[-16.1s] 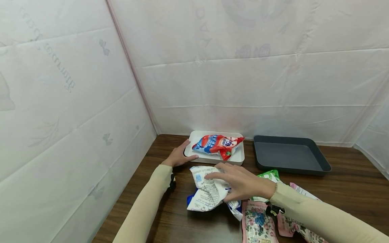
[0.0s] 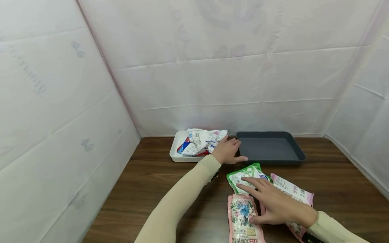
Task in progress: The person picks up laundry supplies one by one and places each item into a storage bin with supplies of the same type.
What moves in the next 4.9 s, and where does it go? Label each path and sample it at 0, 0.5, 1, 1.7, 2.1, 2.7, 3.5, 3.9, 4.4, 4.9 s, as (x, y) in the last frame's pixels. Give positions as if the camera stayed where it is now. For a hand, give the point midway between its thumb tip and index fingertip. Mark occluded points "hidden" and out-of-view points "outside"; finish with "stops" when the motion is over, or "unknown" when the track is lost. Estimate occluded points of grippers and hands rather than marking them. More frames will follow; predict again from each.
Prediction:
right hand: (238, 202) (237, 217) (237, 228) (235, 229) stops

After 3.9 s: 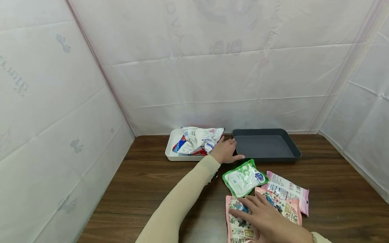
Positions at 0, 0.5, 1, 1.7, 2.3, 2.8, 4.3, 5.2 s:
pink floral pouch: (243, 220) (244, 221) (245, 222) (244, 221) (245, 221) (246, 221) (249, 210) (254, 198)
right hand: (231, 229) (232, 231) (232, 230) (231, 229) (232, 228) (233, 228) (241, 212) (247, 201)

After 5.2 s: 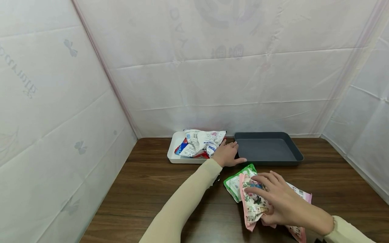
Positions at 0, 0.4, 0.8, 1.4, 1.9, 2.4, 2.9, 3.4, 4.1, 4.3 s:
pink floral pouch: (256, 201) (259, 192) (261, 188) (263, 181) (265, 174) (268, 165) (270, 158) (272, 153) (274, 148) (276, 147)
right hand: (249, 204) (252, 195) (255, 190) (257, 182) (259, 177) (261, 168) (263, 161) (266, 156) (269, 151) (270, 150)

